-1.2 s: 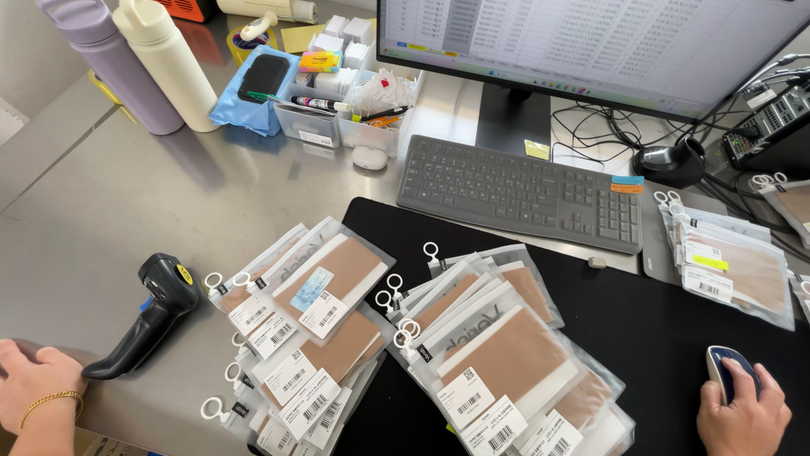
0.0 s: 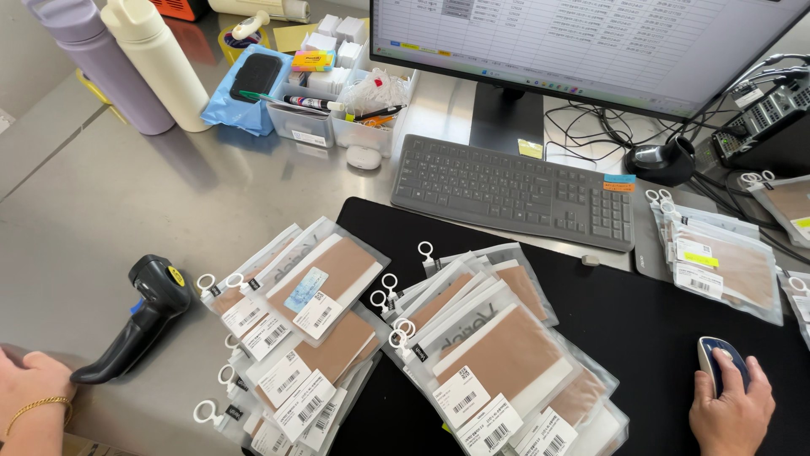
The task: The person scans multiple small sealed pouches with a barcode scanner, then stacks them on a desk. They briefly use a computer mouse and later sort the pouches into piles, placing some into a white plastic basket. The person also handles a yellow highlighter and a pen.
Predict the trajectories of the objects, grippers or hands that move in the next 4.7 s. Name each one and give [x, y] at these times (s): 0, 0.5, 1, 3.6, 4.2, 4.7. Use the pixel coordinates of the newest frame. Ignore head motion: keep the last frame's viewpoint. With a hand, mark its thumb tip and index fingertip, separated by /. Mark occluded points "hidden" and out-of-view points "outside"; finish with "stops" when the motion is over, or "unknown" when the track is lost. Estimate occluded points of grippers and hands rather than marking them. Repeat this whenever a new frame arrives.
right hand: [698, 362]/[719, 347] [702, 372]/[723, 350] [700, 360]/[727, 338] [608, 290]/[610, 285] [684, 343]/[670, 319] [600, 414]/[602, 373]

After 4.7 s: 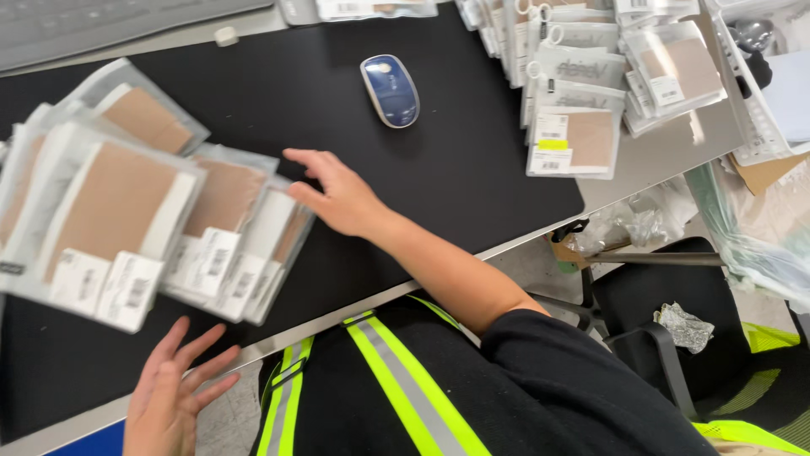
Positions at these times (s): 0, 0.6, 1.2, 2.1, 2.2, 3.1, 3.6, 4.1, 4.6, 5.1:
thick stack of sealed pouches: [108, 228] [108, 228] [103, 230] [205, 392] [195, 361] outside outside outside stops
small bunch of sealed pouches: [218, 215] [218, 215] [218, 215] [218, 215] [218, 215] [137, 248] [25, 261] [109, 242] [169, 227] [153, 236]
left hand: [167, 359]/[181, 331] [69, 341]/[71, 326] [72, 247]/[81, 255] [204, 404]/[193, 379] [209, 412]/[168, 388] outside outside [125, 280]/[47, 273] [329, 299]/[283, 248] [324, 297]/[262, 246]
right hand: [293, 191]/[289, 153] [210, 112]/[201, 103] [75, 180]/[89, 148] [305, 362]/[226, 308] [289, 318]/[198, 257] [192, 234]/[169, 241] [144, 262]/[62, 273] [209, 275]/[146, 187] [293, 201]/[274, 138] [173, 191]/[173, 131]

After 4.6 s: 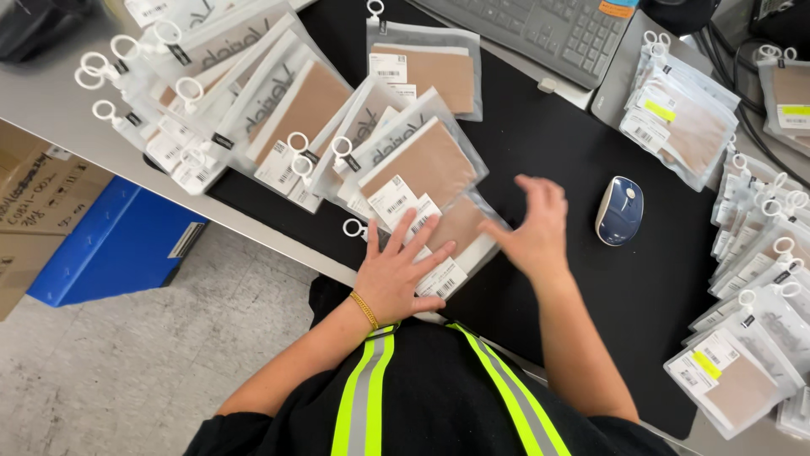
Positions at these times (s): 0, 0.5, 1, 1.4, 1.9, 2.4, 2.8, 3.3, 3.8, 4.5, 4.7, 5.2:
small bunch of sealed pouches: [411, 171] [394, 166] [430, 170] [473, 143] [420, 111] [418, 124] [415, 159] stops
sealed pouch with tan contents: [453, 247] [451, 240] [474, 240] [521, 217] [484, 186] [467, 206] [460, 230] [470, 226] stops
black pen: hidden hidden hidden hidden hidden [393, 225] [393, 250] [544, 275] [549, 237] [537, 284] [554, 306] [536, 307]
yellow sticky flag pad: [351, 185] [351, 185] [351, 185] [351, 185] [351, 185] [351, 185] [351, 185] [351, 185] [351, 185] [482, 259] [526, 287] [513, 292]
left hand: [443, 311]/[453, 249] [440, 306]/[442, 234] [431, 289]/[439, 222] [378, 220]/[390, 208] [356, 160]/[371, 144] [380, 239]/[366, 226] [375, 280]/[362, 277] [458, 340]/[466, 288] [421, 281]/[412, 240] [472, 274]/[463, 261] [499, 324]/[516, 299] [486, 333]/[503, 302]
right hand: [486, 224]/[521, 177] [423, 149]/[459, 114] [471, 180]/[467, 155] [508, 153]/[494, 127] [455, 121]/[444, 115] [454, 133]/[445, 125] [498, 195]/[507, 188] [518, 253]/[499, 259] [505, 235]/[533, 218] [495, 260]/[526, 254] [525, 277]/[553, 276] [529, 286]/[546, 287]

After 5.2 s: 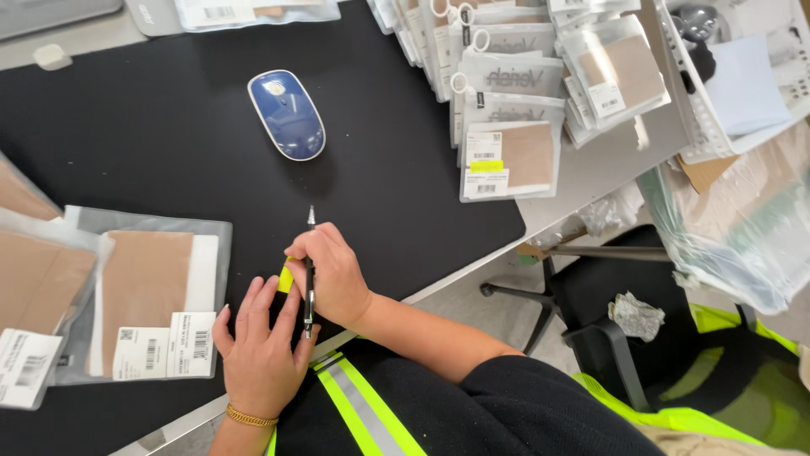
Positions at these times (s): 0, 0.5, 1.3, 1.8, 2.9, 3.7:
black pen: [310, 272] [316, 272] [343, 192] [266, 140] outside outside
yellow sticky flag pad: [287, 275] [285, 269] [271, 271] [178, 302] outside outside
left hand: [311, 324]/[294, 288] [311, 322]/[297, 282] [329, 312]/[303, 273] [273, 308]/[254, 279] outside outside
right hand: [289, 259]/[298, 248] [292, 256]/[304, 250] [308, 174]/[312, 173] [213, 109]/[208, 141] [285, 183]/[291, 150] [246, 203]/[255, 168]

